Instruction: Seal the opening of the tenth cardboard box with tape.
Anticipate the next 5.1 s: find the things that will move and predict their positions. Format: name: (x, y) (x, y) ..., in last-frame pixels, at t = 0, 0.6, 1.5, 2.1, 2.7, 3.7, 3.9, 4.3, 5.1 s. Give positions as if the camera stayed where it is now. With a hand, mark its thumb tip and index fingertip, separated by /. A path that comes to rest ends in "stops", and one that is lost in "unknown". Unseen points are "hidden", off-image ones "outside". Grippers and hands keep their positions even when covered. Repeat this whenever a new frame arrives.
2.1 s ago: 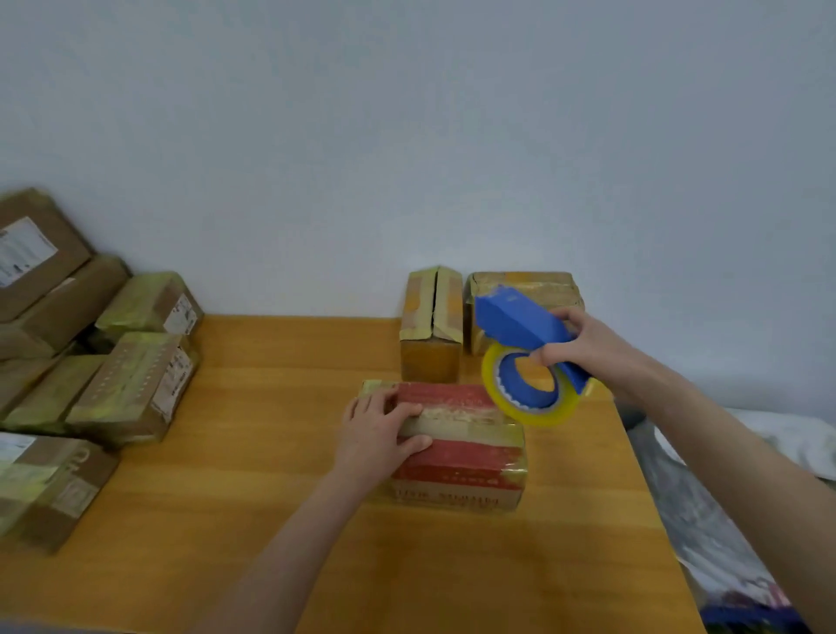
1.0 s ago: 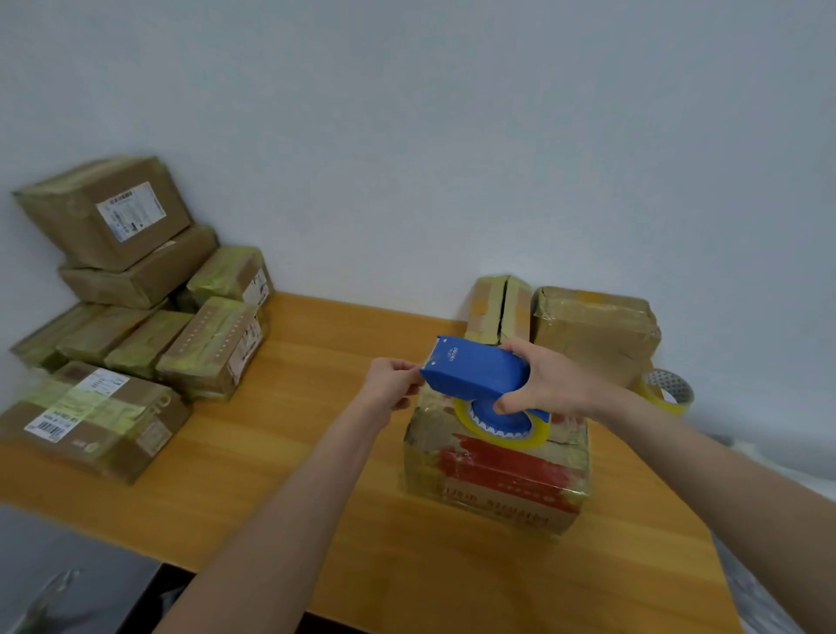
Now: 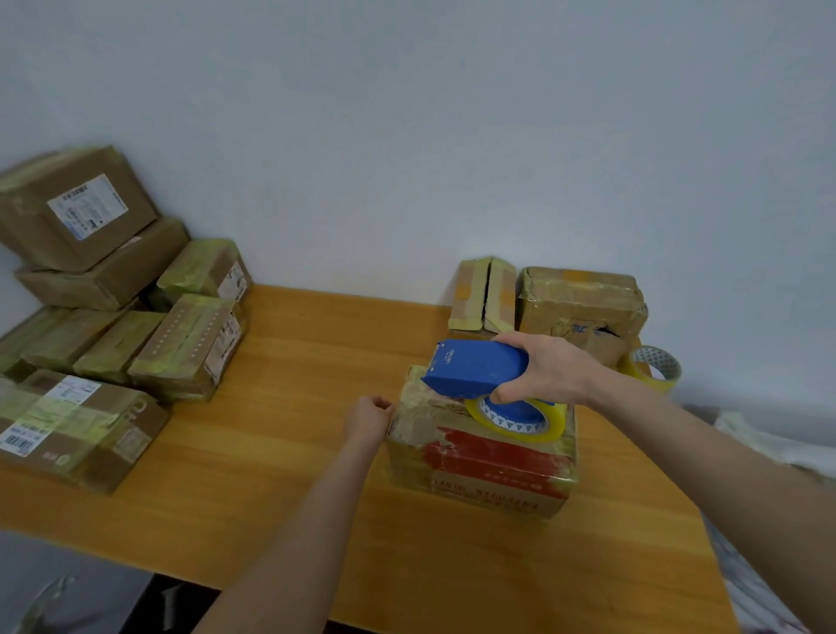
red and brown cardboard box: (483, 451) (493, 460) (477, 448) (470, 441) (460, 437) (455, 427) (459, 427) (461, 425) (452, 421)
blue tape dispenser with yellow tape roll: (498, 387) (489, 391) (534, 400) (593, 411) (593, 435) (607, 455) (624, 461) (615, 476) (603, 484)
left hand: (392, 404)/(390, 410) (451, 414)/(448, 381) (456, 455)/(444, 384) (487, 461)/(455, 387) (495, 436)/(486, 393) (526, 433)/(527, 394) (524, 433)/(526, 395) (523, 434)/(525, 396) (533, 435)/(529, 388)
right hand: (487, 396)/(482, 351) (475, 400)/(471, 336) (515, 402)/(515, 349) (569, 405)/(558, 372) (581, 448)/(568, 396) (616, 477)/(595, 416) (637, 494)/(611, 431) (624, 496)/(600, 435) (616, 510)/(594, 443)

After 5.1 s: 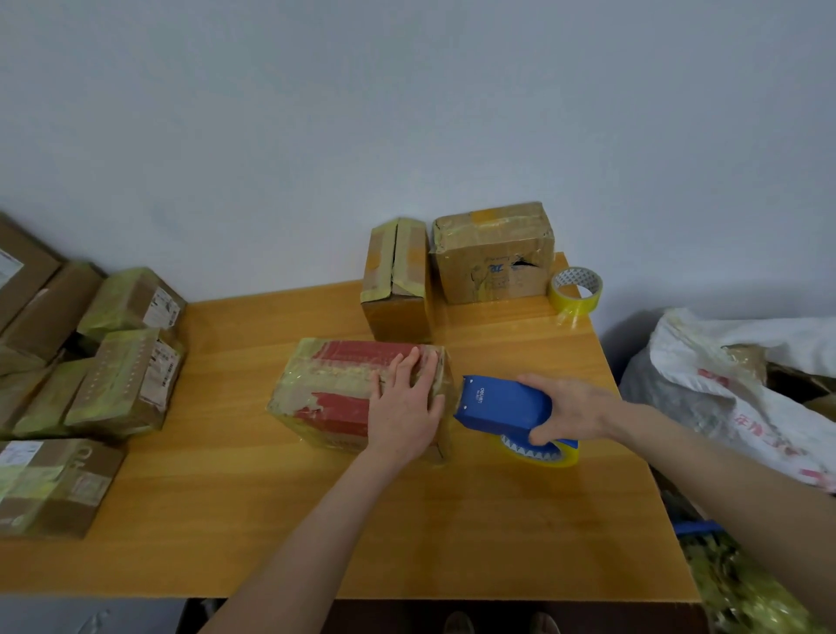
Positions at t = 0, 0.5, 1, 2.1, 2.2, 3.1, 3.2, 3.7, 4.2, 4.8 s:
red and brown cardboard box: (358, 395) (359, 395) (359, 399) (407, 386) (408, 385) (409, 398) stops
blue tape dispenser with yellow tape roll: (517, 416) (507, 408) (522, 382) (487, 351) (487, 344) (483, 375) (490, 373) (518, 393) (524, 420) (529, 419)
left hand: (441, 387)/(431, 344) (437, 388)/(430, 347) (446, 401)/(412, 348) (414, 441)/(421, 379) (417, 452)/(414, 374) (420, 346)/(426, 354) (417, 345)/(432, 357) (422, 368)/(433, 374) (318, 410)/(327, 426) (328, 429)/(338, 445)
right hand: (528, 438)/(509, 379) (504, 424)/(488, 382) (500, 385)/(512, 361) (473, 354)/(500, 323) (482, 348)/(505, 315) (515, 407)/(496, 337) (525, 407)/(500, 337) (513, 405)/(494, 343) (527, 434)/(498, 368) (540, 435)/(514, 384)

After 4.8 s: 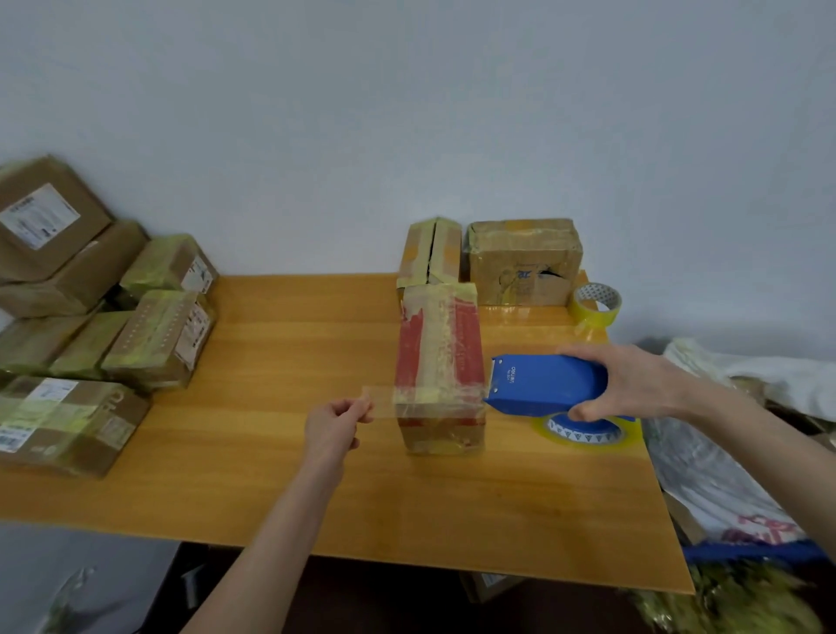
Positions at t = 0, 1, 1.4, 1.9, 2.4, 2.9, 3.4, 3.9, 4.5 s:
blue tape dispenser with yellow tape roll: (562, 395) (553, 411) (601, 412) (548, 407) (566, 409) (543, 413) stops
left hand: (366, 393)/(373, 408) (466, 433)/(464, 378) (459, 441)/(464, 379) (462, 451)/(474, 385) (471, 416)/(471, 382) (455, 385)/(450, 355) (414, 385)/(384, 359) (403, 405)/(389, 396) (420, 417)/(391, 353)
right hand: (568, 413)/(547, 365) (541, 432)/(529, 387) (593, 431)/(570, 379) (541, 426)/(519, 382) (544, 396)/(553, 386) (555, 392)/(567, 403) (448, 385)/(488, 358) (464, 409)/(481, 366) (458, 418)/(469, 361)

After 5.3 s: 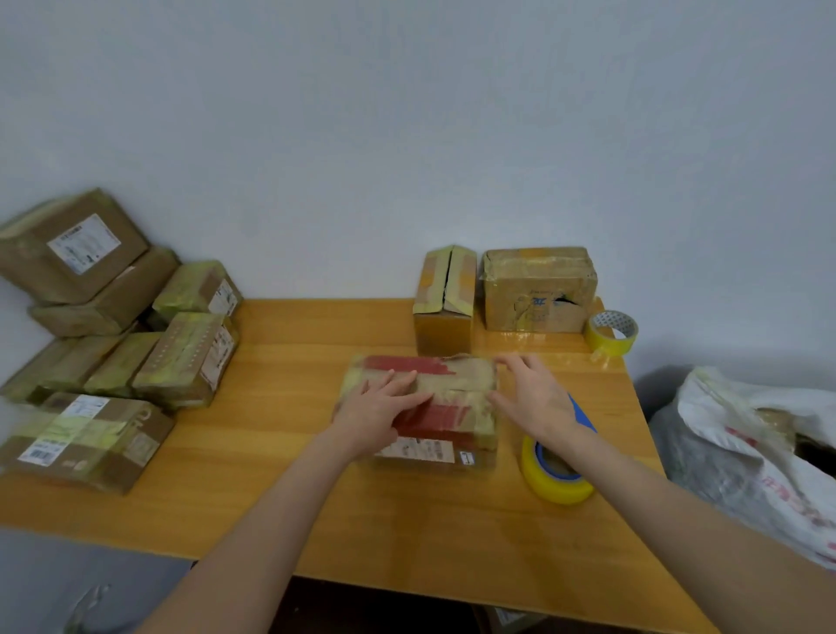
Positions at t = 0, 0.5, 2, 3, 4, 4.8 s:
red and brown cardboard box: (421, 408) (443, 425) (459, 385) (455, 400) stops
blue tape dispenser with yellow tape roll: (560, 460) (560, 460) (554, 447) (531, 388) (581, 422) (560, 441)
left hand: (393, 421)/(430, 384) (429, 407)/(385, 385) (470, 441)/(466, 376) (466, 369)/(468, 380) (376, 411)/(375, 428) (391, 425)/(388, 447)
right hand: (484, 390)/(494, 357) (455, 428)/(487, 416) (548, 444)/(557, 438) (556, 421)/(530, 357) (590, 440)/(563, 381) (573, 469)/(543, 406)

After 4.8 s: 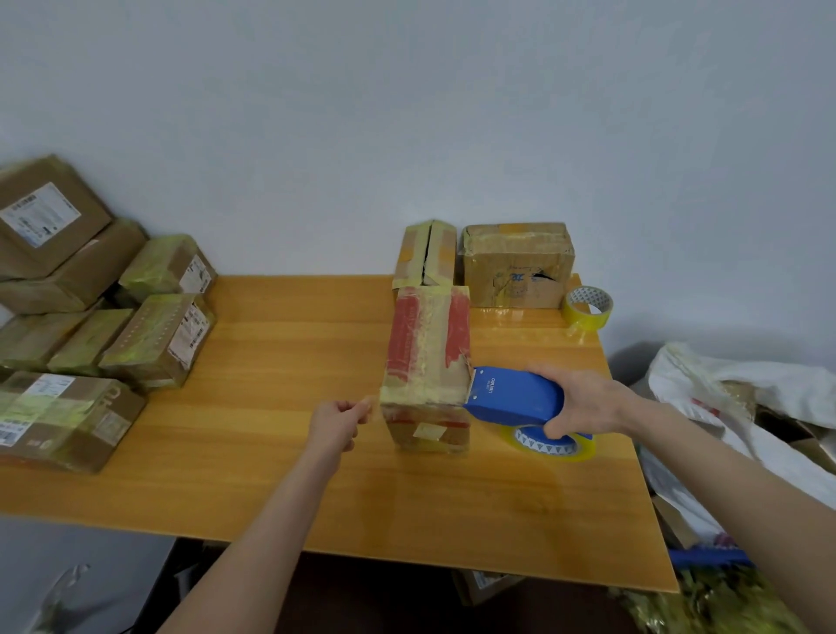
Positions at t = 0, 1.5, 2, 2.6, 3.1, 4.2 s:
blue tape dispenser with yellow tape roll: (530, 409) (521, 420) (538, 416) (526, 429) (545, 418) (545, 418)
left hand: (367, 399)/(364, 420) (453, 435)/(464, 374) (452, 433)/(463, 373) (430, 387)/(430, 356) (392, 383)/(382, 365) (424, 409)/(385, 377)
right hand: (544, 436)/(518, 378) (533, 436)/(513, 401) (528, 412)/(534, 390) (517, 385)/(536, 375) (448, 390)/(479, 360) (428, 412)/(465, 384)

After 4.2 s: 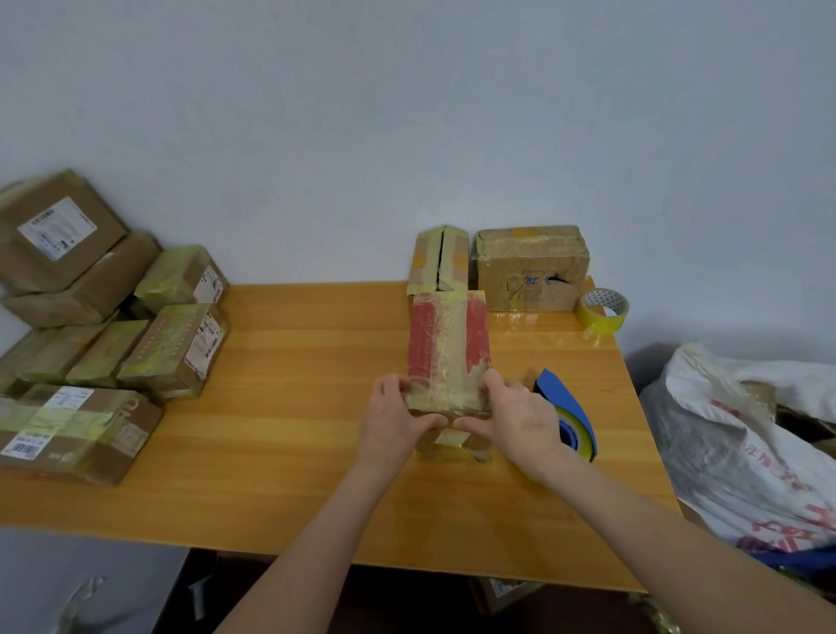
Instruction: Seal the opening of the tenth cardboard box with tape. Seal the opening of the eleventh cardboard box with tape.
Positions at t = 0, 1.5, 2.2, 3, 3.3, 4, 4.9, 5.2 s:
red and brown cardboard box: (448, 371) (400, 385) (361, 357) (260, 355) (226, 294) stops
narrow cardboard box with open top seam: (439, 260) (439, 260) (439, 260) (439, 260) (439, 260) (439, 260) (376, 299) (417, 306)
left hand: (447, 416)/(406, 384) (355, 370)/(355, 367) (313, 365)/(313, 361) (195, 371)/(194, 368) (171, 317)/(168, 312) (187, 280)/(186, 273) (350, 289)/(340, 288) (405, 309)/(395, 309)
right hand: (451, 418)/(488, 390) (396, 395)/(427, 371) (353, 388)/(385, 354) (244, 390)/(283, 355) (211, 325)/(248, 289) (218, 294)/(246, 274) (362, 288)/(387, 291) (424, 309)/(451, 298)

